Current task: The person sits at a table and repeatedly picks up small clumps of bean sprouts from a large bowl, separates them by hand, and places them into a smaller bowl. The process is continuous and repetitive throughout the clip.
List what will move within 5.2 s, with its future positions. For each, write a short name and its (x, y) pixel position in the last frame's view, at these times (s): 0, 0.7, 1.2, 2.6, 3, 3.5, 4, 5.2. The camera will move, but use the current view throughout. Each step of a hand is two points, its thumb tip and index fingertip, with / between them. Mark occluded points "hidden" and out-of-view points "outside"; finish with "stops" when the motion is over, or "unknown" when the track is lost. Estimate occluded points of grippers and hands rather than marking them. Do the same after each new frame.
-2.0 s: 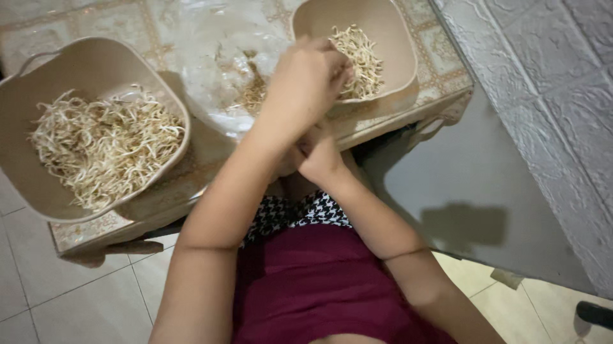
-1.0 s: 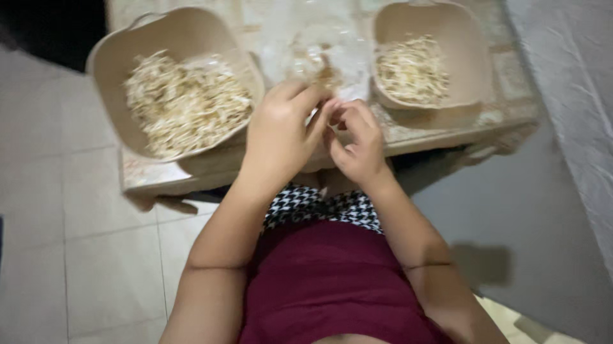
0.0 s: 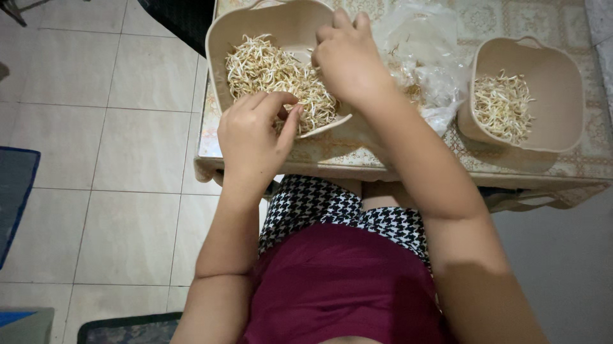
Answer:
pale bean sprout: hidden (320, 98) (373, 105) hidden hidden hidden hidden hidden
pale bean sprout: hidden hidden hidden hidden hidden hidden (285, 58) (385, 114)
left hand: (299, 106)/(293, 104) (313, 102)/(308, 92) (367, 110)/(365, 106) (397, 112)/(396, 97) (271, 94)/(265, 88) (264, 91)/(263, 84) (266, 90)/(261, 78) (381, 119)/(378, 113)
right hand: (326, 66)/(319, 69) (331, 101)/(328, 95) (389, 109)/(391, 102) (406, 120)/(410, 114) (327, 97)/(326, 90) (281, 62)/(279, 55) (291, 61)/(294, 57) (388, 117)/(395, 110)

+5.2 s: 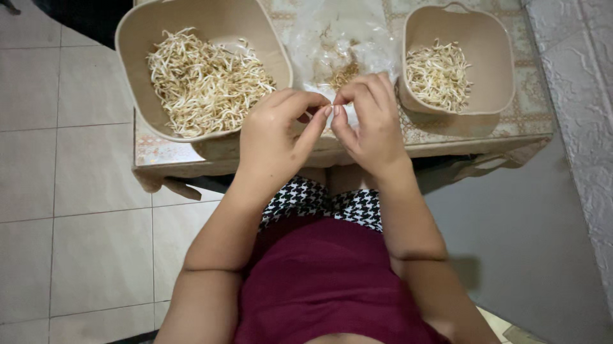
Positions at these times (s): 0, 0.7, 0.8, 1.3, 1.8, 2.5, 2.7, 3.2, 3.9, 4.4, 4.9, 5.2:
pale bean sprout: hidden hidden hidden hidden hidden hidden hidden (221, 87) (261, 107) (316, 120) (331, 126) (332, 127)
left hand: (327, 112)/(323, 106) (416, 97)/(419, 83) (442, 93)/(448, 82) (399, 101)/(411, 76) (189, 99)/(179, 102) (181, 102)/(177, 94) (179, 100)/(175, 90) (186, 102)/(174, 83) (257, 121)/(255, 103) (311, 129)/(316, 123) (329, 135)/(331, 130) (329, 134)/(330, 129)
right hand: (337, 108)/(343, 99) (354, 104)/(365, 79) (343, 101)/(356, 77) (347, 109)/(353, 92) (260, 110)/(265, 101) (195, 61)/(183, 52) (198, 61)/(198, 59) (229, 88)/(227, 86) (271, 111)/(271, 100) (328, 130)/(335, 116) (338, 129)/(342, 121) (339, 130)/(341, 125)

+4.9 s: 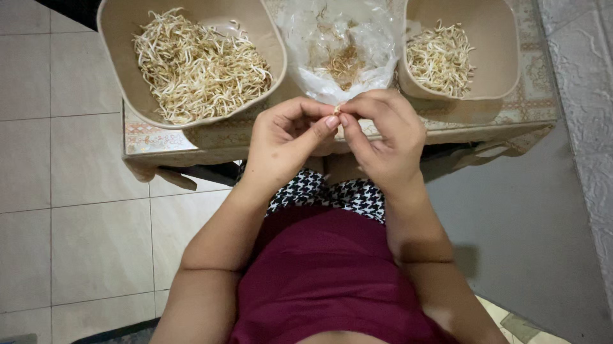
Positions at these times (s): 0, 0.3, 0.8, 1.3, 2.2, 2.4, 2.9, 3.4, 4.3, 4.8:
left hand: (334, 121)/(337, 114) (334, 119)/(335, 114) (337, 114)/(341, 103) (332, 121)/(333, 104) (333, 121)/(330, 117) (335, 120)/(331, 113) (332, 117)/(327, 108) (326, 110)/(328, 104) (451, 62)/(462, 53) (294, 92)/(292, 77)
right hand: (344, 114)/(349, 105) (345, 115)/(348, 110) (360, 70)/(358, 61) (347, 113)/(348, 104) (344, 118)/(343, 107) (343, 113)/(345, 106) (368, 83)/(368, 86) (355, 69)/(355, 64) (353, 93)/(360, 71) (325, 102)/(329, 94)

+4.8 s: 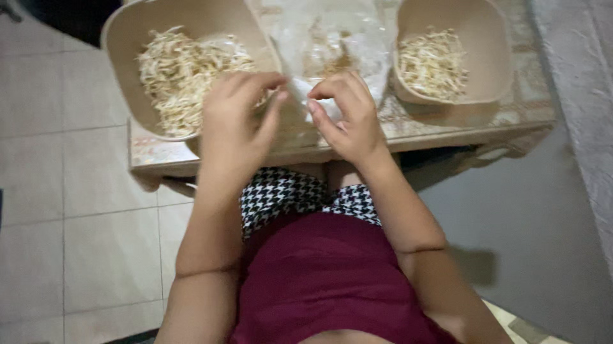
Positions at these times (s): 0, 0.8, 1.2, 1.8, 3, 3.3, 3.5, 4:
pale bean sprout: hidden hidden (217, 66) (215, 81) hidden hidden hidden hidden
left hand: (282, 96)/(279, 82) (169, 103)/(164, 95) (177, 99)/(168, 85) (207, 86)/(207, 84) (399, 69)/(396, 60) (431, 53)/(444, 41) (414, 70)/(430, 48) (196, 102)/(188, 88)
right hand: (315, 106)/(317, 98) (210, 82)/(207, 75) (223, 62)/(222, 62) (225, 78)/(224, 72) (345, 94)/(367, 61) (337, 99)/(345, 82) (335, 96)/(342, 79) (276, 113)/(278, 105)

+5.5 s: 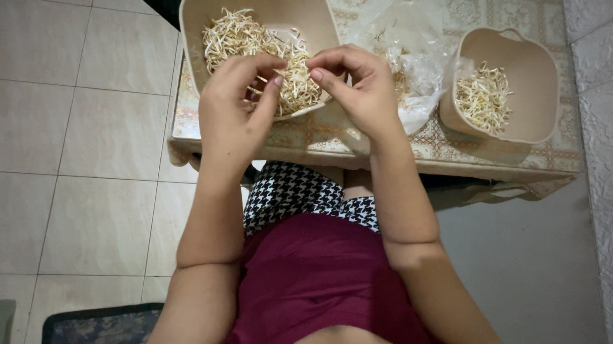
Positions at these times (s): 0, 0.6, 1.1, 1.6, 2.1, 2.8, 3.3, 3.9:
pale bean sprout: (305, 72) (301, 76) (299, 83) (314, 75) (400, 99) (390, 109) (403, 116) (401, 118)
left hand: (277, 79)/(282, 64) (293, 85)/(295, 71) (296, 89)/(293, 82) (307, 77)/(312, 71) (391, 95)/(402, 90) (381, 102)/(392, 96) (389, 117)/(396, 107) (395, 123)/(399, 113)
right hand: (311, 75)/(311, 65) (312, 78)/(313, 73) (310, 84)/(312, 75) (399, 62)/(400, 63) (410, 121)/(414, 102) (419, 124)/(417, 118) (415, 126)/(420, 116) (409, 130)/(420, 111)

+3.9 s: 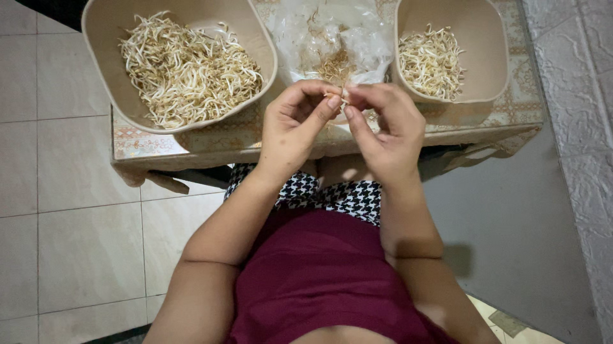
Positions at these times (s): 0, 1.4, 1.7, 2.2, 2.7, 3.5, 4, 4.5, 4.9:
pale bean sprout: (337, 98) (316, 86) (320, 89) (313, 80) hidden hidden hidden hidden hidden
left hand: (333, 104)/(335, 94) (319, 88)/(317, 79) (323, 90)/(320, 80) (319, 82)/(315, 71) (437, 65)/(452, 56) (285, 96)/(283, 83) (139, 110)/(136, 93) (147, 110)/(143, 92) (156, 106)/(148, 90)
right hand: (348, 109)/(352, 88) (328, 101)/(332, 92) (327, 98)/(332, 93) (351, 80)/(347, 64) (346, 85)/(368, 49) (308, 103)/(311, 92) (223, 92)/(212, 84) (201, 85)/(201, 79) (195, 83)/(200, 77)

